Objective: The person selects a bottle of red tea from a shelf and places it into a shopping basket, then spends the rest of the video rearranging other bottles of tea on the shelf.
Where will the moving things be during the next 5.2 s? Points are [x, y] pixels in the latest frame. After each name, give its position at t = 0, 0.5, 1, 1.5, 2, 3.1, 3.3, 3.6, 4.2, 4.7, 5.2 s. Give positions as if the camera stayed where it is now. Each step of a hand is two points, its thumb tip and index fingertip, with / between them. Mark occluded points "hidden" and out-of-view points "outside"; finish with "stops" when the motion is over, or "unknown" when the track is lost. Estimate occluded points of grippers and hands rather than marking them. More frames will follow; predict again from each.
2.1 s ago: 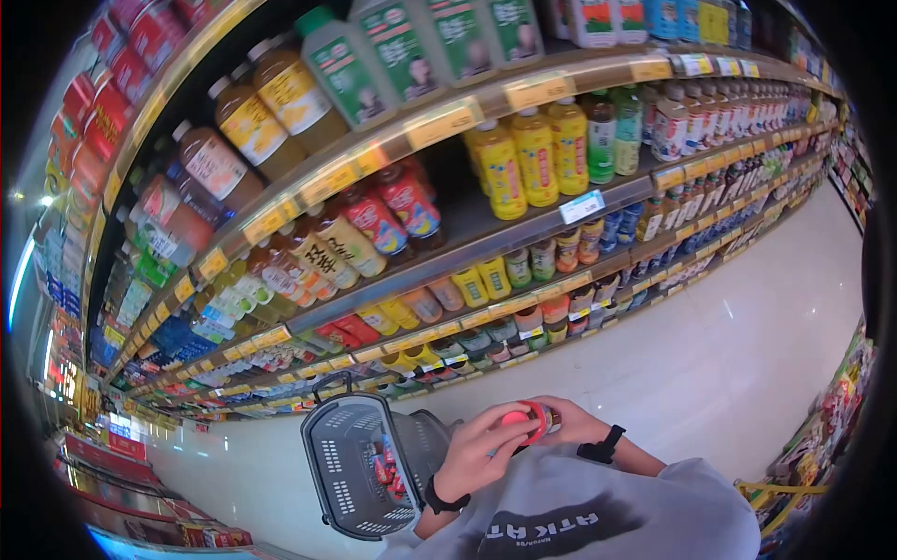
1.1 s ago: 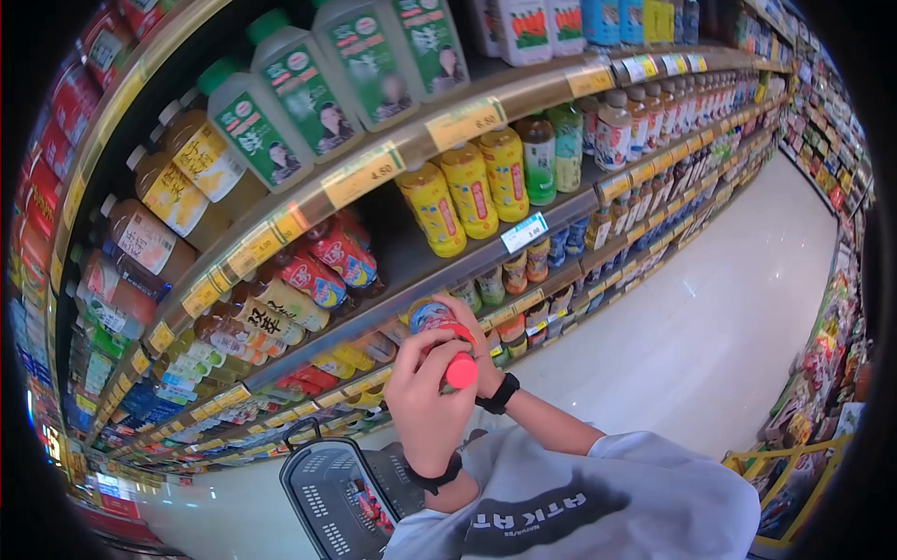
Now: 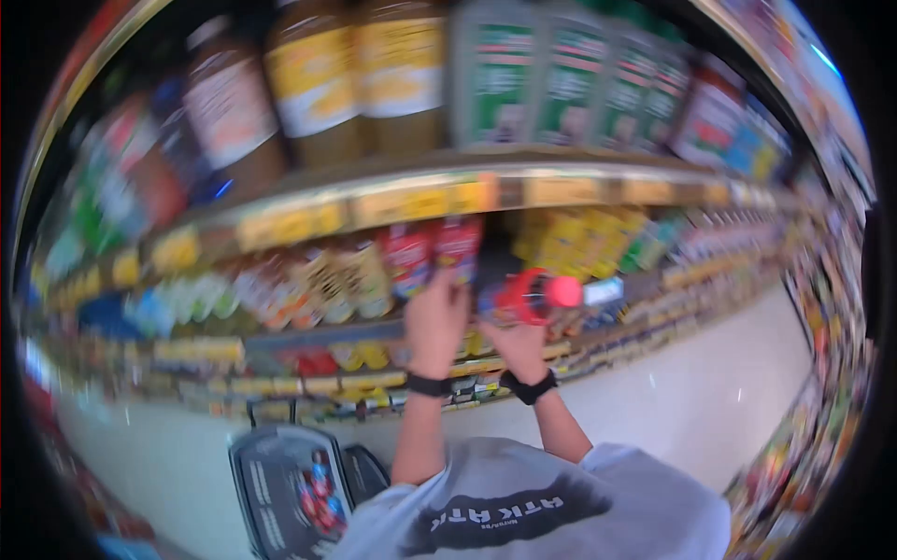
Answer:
red iced tea bottle: [526, 298] [531, 281] [531, 283] [515, 296] [511, 301] [490, 274] [482, 257] [477, 255] [456, 261] [476, 324] [397, 416]
red iced tea bottle: [455, 249] [454, 248] [454, 248] [455, 245] [452, 241] [448, 241] [448, 241] [448, 241] [450, 232] stops
left hand: [464, 288]/[455, 285] [465, 310]/[452, 292] [468, 318]/[458, 300] [466, 288]/[455, 278] [466, 274]/[455, 270] [452, 308]/[444, 297] [444, 308]/[437, 294] [465, 296]/[442, 273] [477, 287]/[441, 272] [500, 335]/[468, 311] [444, 404]/[394, 395]
right hand: [478, 322]/[506, 289] [482, 311]/[502, 280] [477, 312]/[498, 281] [474, 318]/[494, 286] [475, 322]/[498, 281] [464, 311]/[479, 268] [451, 298]/[470, 263] [445, 299]/[469, 257] [465, 253]/[464, 227] [441, 257]/[451, 229] [485, 190]/[471, 191]

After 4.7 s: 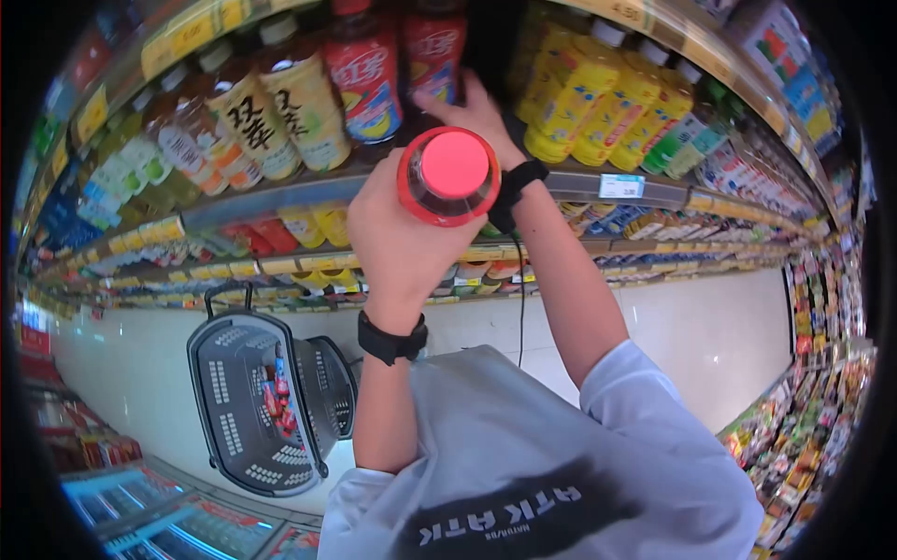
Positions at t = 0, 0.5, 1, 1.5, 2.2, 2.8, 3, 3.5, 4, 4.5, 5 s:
red iced tea bottle: [448, 178] [314, 306] [187, 270] [171, 284] [328, 188] [458, 192] [462, 189] [441, 199] [402, 239] [403, 253] [450, 160]
red iced tea bottle: [435, 59] [437, 61] [437, 61] [437, 61] [437, 61] [438, 55] [448, 54] [423, 51] [425, 41] [419, 52] [447, 56]
red iced tea bottle: [364, 77] [364, 77] [364, 77] [364, 77] [364, 77] [380, 76] [388, 74] [389, 73] [406, 65] [402, 60] [379, 68]
left hand: [483, 200]/[437, 157] [383, 293]/[316, 274] [233, 245]/[187, 232] [184, 251]/[159, 252] [379, 214]/[334, 169] [447, 222]/[413, 189] [452, 216]/[417, 187] [434, 224]/[400, 198] [402, 264]/[365, 235] [404, 280]/[368, 249] [448, 199]/[413, 162]
right hand: [416, 97]/[436, 72] [488, 30]/[470, 34] outside outside outside [441, 61]/[448, 42] [423, 92]/[443, 60] [411, 125]/[425, 115] [369, 116]/[401, 105] [379, 115]/[422, 79] [415, 113]/[446, 77]

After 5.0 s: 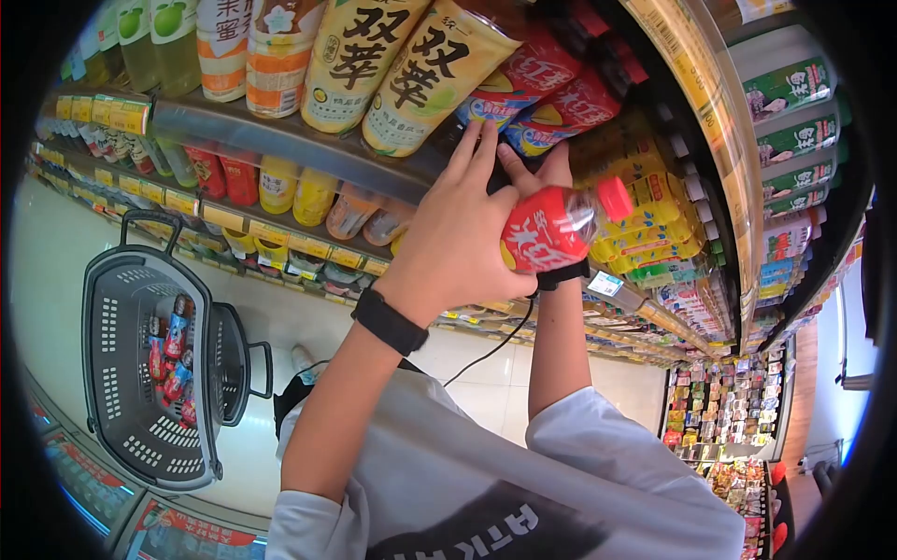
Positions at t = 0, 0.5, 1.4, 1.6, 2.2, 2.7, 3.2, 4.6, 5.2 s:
red iced tea bottle: [549, 231] [547, 236] [543, 187] [549, 167] [531, 169] [545, 174] [534, 154] stops
red iced tea bottle: [563, 115] [562, 114] [547, 139] [547, 139] [547, 139] hidden hidden hidden hidden
red iced tea bottle: [514, 87] [515, 84] [525, 107] stops
left hand: [525, 265]/[506, 208] [521, 258]/[500, 208] [558, 217]/[550, 147] [572, 209]/[550, 144] [564, 206]/[538, 146] [489, 217]/[490, 190] [507, 202]/[498, 166] [535, 205]/[507, 155] [530, 203]/[503, 162]
right hand: [498, 145]/[537, 126] [500, 143]/[534, 127] [529, 227]/[565, 172] [525, 214]/[560, 166] [517, 213]/[551, 172] [519, 207]/[542, 179] [513, 204]/[532, 177] [547, 147]/[547, 128] [557, 130]/[558, 117]

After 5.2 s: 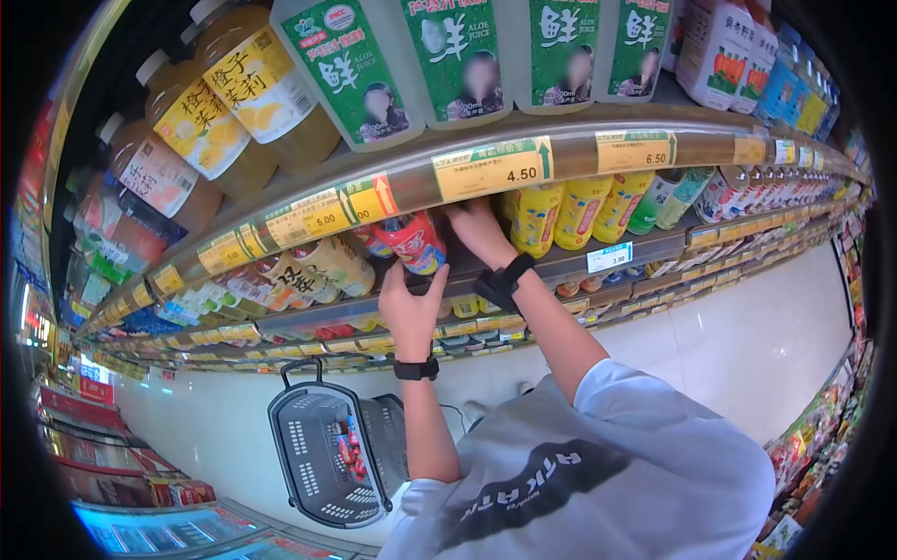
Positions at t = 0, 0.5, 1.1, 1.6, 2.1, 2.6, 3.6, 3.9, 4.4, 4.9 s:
red iced tea bottle: hidden hidden hidden hidden hidden hidden [381, 464] [389, 462] [364, 470] [411, 461]
left hand: [444, 269]/[412, 258] [446, 270]/[415, 260] [442, 270]/[410, 257] [418, 281]/[366, 252] [425, 287]/[398, 266] [425, 307]/[408, 288] [382, 470]/[381, 469] [389, 469]/[381, 467] [373, 470]/[370, 477] [424, 484]/[403, 476]
right hand: [438, 199]/[446, 178] [424, 199]/[420, 192] [438, 250]/[437, 209] [411, 270]/[435, 231] [409, 270]/[436, 233] [417, 279]/[444, 238] [367, 493]/[359, 484] [370, 492]/[371, 485] [373, 492]/[371, 486] [451, 461]/[448, 427]

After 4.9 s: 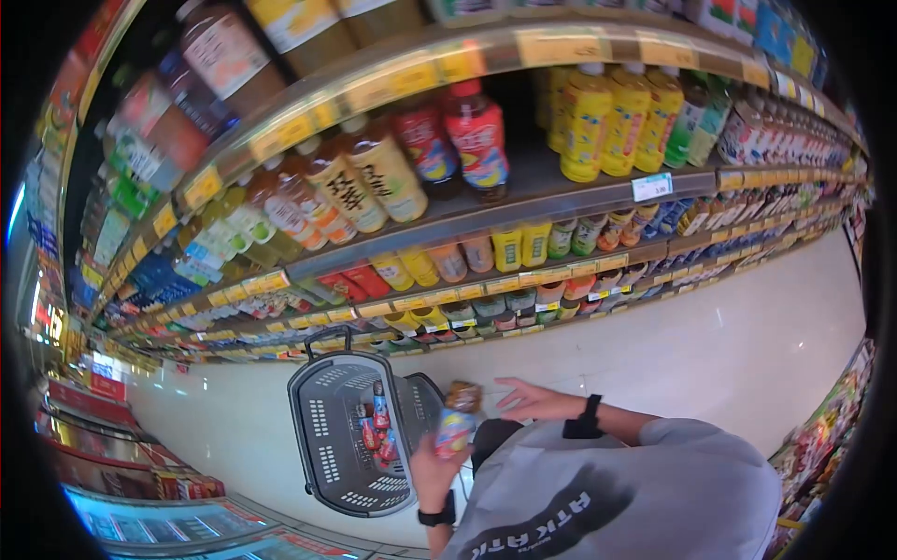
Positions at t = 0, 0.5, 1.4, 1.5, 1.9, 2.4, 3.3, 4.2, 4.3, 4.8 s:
red iced tea bottle: [476, 141] [476, 141] [476, 141] [476, 141] [476, 141] [476, 141] [474, 143] [483, 158] stops
red iced tea bottle: [455, 423] [593, 413] [597, 393] [596, 394] [591, 377] [560, 217] [529, 126] [520, 133] stops
left hand: [471, 448]/[445, 442] [602, 431]/[582, 408] [598, 427]/[592, 384] [596, 428]/[590, 387] [589, 414]/[586, 385] [576, 265]/[594, 245] [491, 147]/[454, 135] [508, 170]/[465, 154] [506, 170]/[468, 159] [516, 169]/[477, 160]
right hand: [503, 416]/[496, 383] [608, 390]/[601, 385] [615, 360]/[602, 357] [613, 361]/[599, 357] [602, 379]/[600, 334] [553, 229]/[566, 161] [512, 149]/[533, 139] [506, 152]/[524, 126] [503, 151]/[522, 125] [506, 150]/[525, 117]

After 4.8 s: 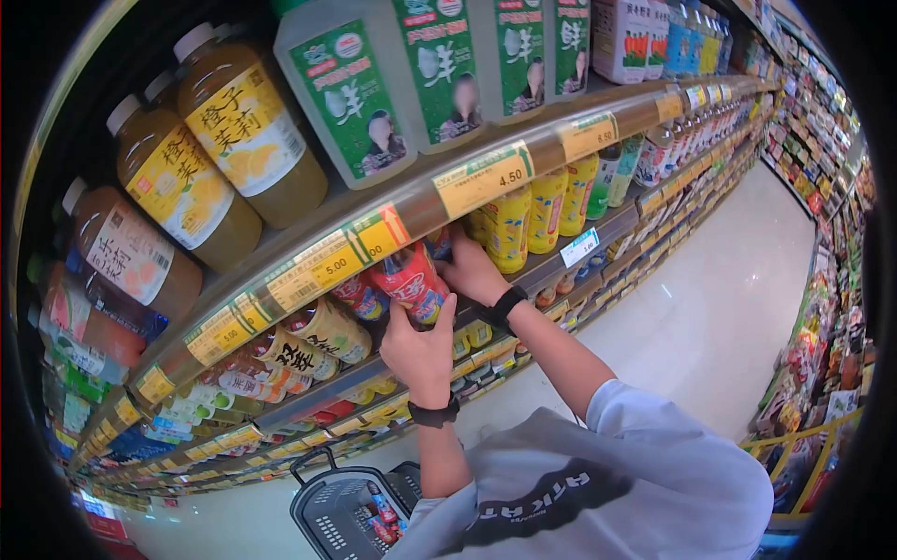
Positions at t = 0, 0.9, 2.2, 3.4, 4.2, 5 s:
red iced tea bottle: [412, 284] [450, 249] [441, 242] stops
red iced tea bottle: hidden hidden hidden [405, 524] [385, 547] [538, 454]
left hand: [452, 296]/[410, 293] [474, 263]/[435, 259] [489, 526]/[475, 525] [417, 536]/[412, 531] [391, 557]/[378, 542] [546, 487]/[529, 450]
right hand: [432, 262]/[442, 220] [470, 284]/[477, 250] [544, 464]/[533, 456] [411, 551]/[411, 541] [407, 554]/[379, 541] [551, 493]/[534, 452]

